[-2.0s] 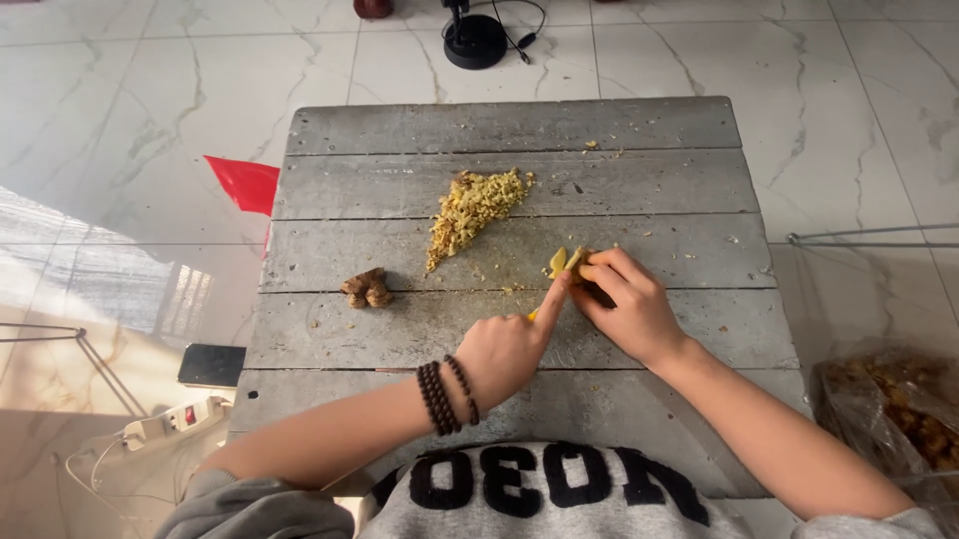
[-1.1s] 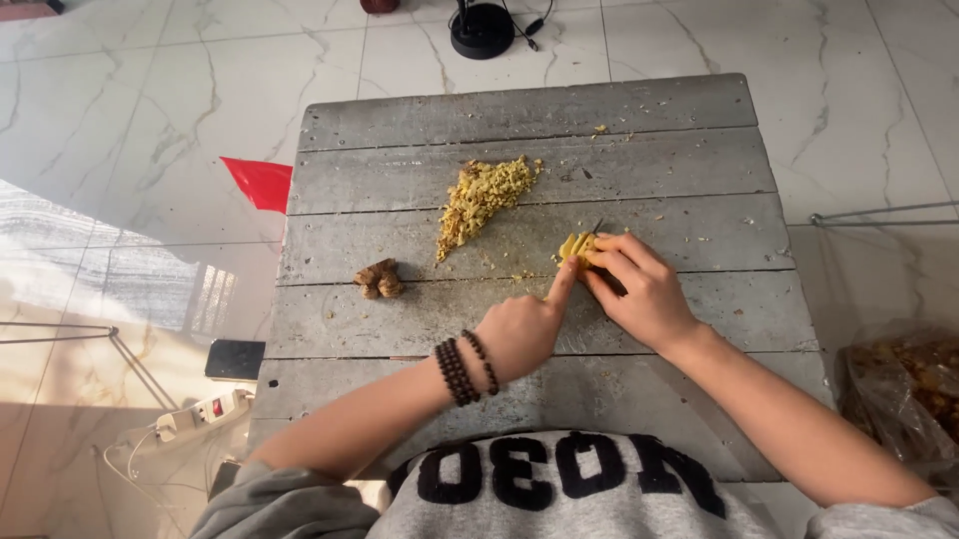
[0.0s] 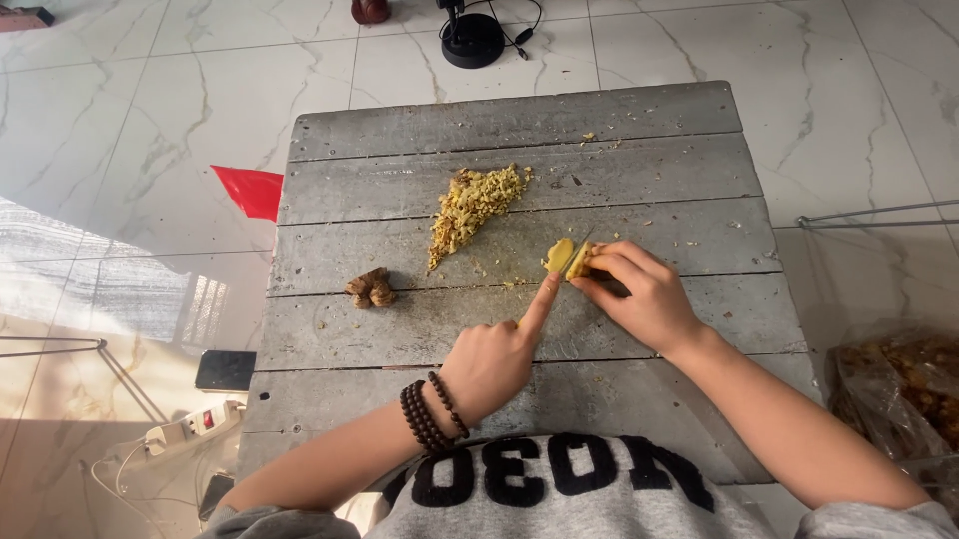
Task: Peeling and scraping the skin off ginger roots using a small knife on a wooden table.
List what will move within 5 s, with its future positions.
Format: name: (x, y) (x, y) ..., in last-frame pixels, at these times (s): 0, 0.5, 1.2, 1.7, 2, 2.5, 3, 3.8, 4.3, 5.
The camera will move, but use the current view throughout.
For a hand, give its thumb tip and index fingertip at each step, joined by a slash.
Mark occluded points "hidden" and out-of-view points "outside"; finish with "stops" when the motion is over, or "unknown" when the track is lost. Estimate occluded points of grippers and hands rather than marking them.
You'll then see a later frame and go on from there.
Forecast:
small knife with yellow handle: (568, 269) (572, 268) (572, 262) (568, 257) (567, 256) (566, 258) (568, 262) (604, 293) stops
peeled yellow ginger piece: (587, 260) (589, 258) (585, 259) (580, 265) (582, 262) (608, 247) (603, 252) (595, 267) (587, 269) (575, 284)
left hand: (529, 338)/(555, 276) (533, 339)/(569, 275) (536, 329)/(567, 269) (542, 317)/(559, 261) (541, 317)/(560, 261) (543, 320)/(560, 259) (540, 323)/(557, 262) (570, 322)/(576, 260) (564, 318)/(558, 250) (561, 321)/(571, 260)
right hand: (574, 275)/(583, 265) (580, 272)/(586, 268) (578, 275)/(580, 260) (585, 275)/(582, 252) (587, 273)/(587, 248) (600, 254)/(610, 238) (595, 259)/(598, 233) (610, 259)/(588, 242) (602, 268)/(577, 249) (588, 285)/(571, 274)

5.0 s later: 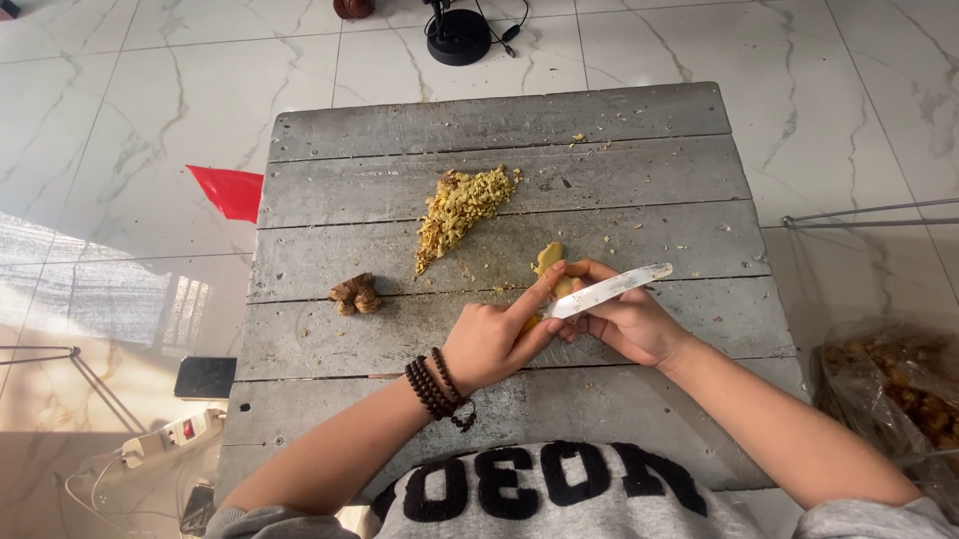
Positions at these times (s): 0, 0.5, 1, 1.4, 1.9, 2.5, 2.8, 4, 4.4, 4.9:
small knife with yellow handle: (593, 295) (598, 311) (591, 302) (585, 294) (586, 299) (583, 288) (584, 296) (571, 266) (585, 285) (583, 286)
left hand: (553, 327)/(562, 264) (556, 334)/(562, 265) (553, 324)/(562, 265) (552, 318)/(564, 265) (547, 318)/(560, 263) (549, 312)/(562, 261) (552, 320)/(565, 263) (539, 296)/(555, 261) (550, 315)/(559, 258) (548, 311)/(561, 261)

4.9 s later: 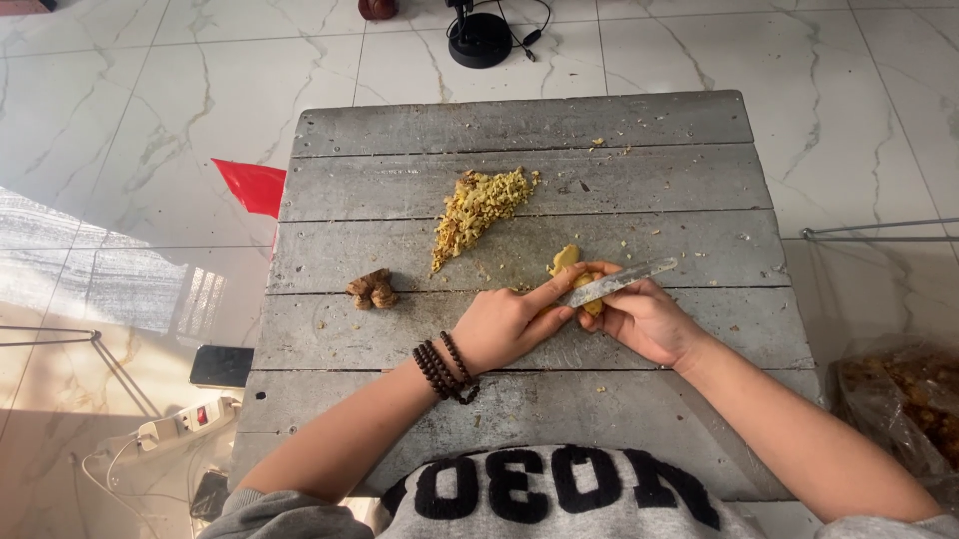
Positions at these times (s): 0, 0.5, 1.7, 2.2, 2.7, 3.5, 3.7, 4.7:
small knife with yellow handle: (599, 289) (593, 294) (600, 299) (602, 302) (605, 303) (604, 305) (603, 299) (605, 308)

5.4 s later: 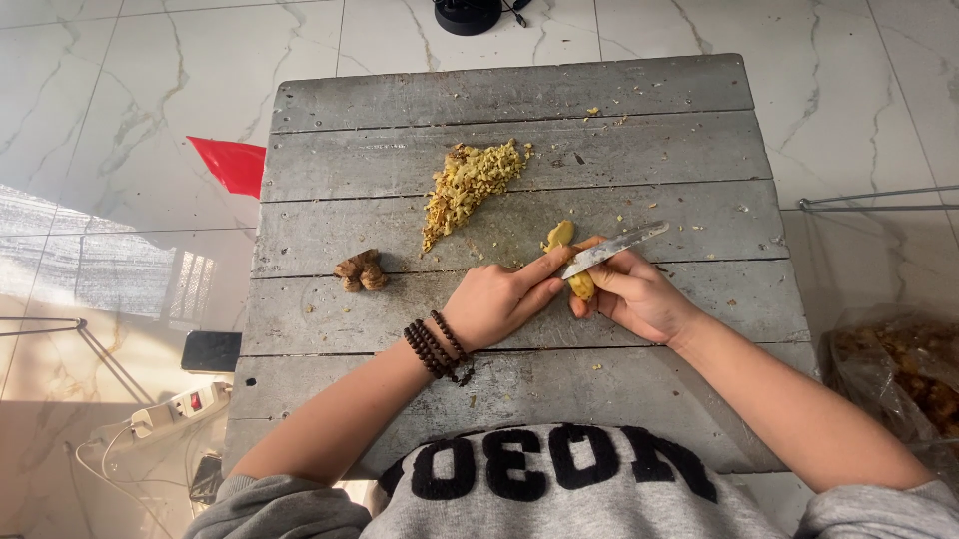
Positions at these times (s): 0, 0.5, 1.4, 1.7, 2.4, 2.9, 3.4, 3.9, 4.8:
small knife with yellow handle: (595, 255) (595, 256) (599, 281) (591, 250) (542, 211) (535, 203) stops
peeled yellow ginger piece: (581, 281) (581, 282) (578, 272) (581, 280) (581, 269) (601, 243) (599, 230) (575, 253) (574, 259)
left hand: (553, 289)/(569, 247) (554, 288)/(570, 250) (560, 304)/(572, 247) (550, 283)/(568, 244) (523, 260)/(517, 244) (505, 252)/(498, 214) (498, 253)/(492, 177) (502, 254)/(498, 184) (519, 241)/(503, 188)
right hand: (586, 265)/(568, 261) (587, 265)/(568, 258) (591, 263)/(573, 257) (590, 261)/(564, 254) (596, 250)/(565, 239) (614, 231)/(586, 217) (595, 240)/(586, 218) (594, 260)/(586, 257) (587, 255)/(569, 244)

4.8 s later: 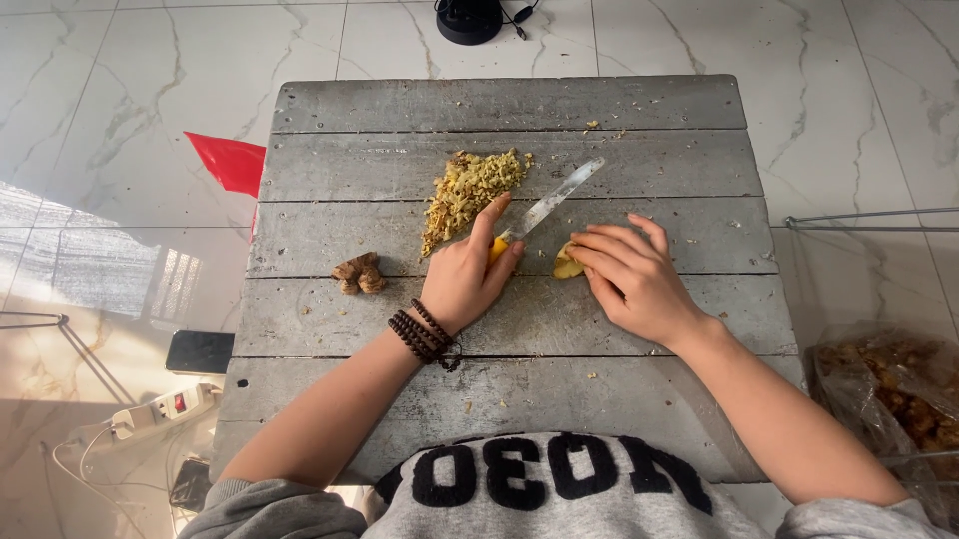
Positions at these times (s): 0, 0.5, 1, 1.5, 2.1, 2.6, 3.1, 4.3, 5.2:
small knife with yellow handle: (541, 210) (544, 206) (549, 244) (547, 263) (548, 245) (550, 246) (547, 258) (555, 249) (548, 255)
left hand: (519, 250)/(504, 198) (518, 248)/(509, 198) (526, 275)/(545, 227) (517, 295)/(556, 248) (514, 296)/(550, 242) (513, 296)/(550, 243) (523, 308)/(550, 252) stops
right hand: (585, 266)/(568, 255) (577, 259)/(577, 250) (577, 251)/(585, 245) (586, 252)/(585, 251) (586, 250)/(584, 250) (579, 246)/(580, 246) (582, 247)/(580, 247) stops

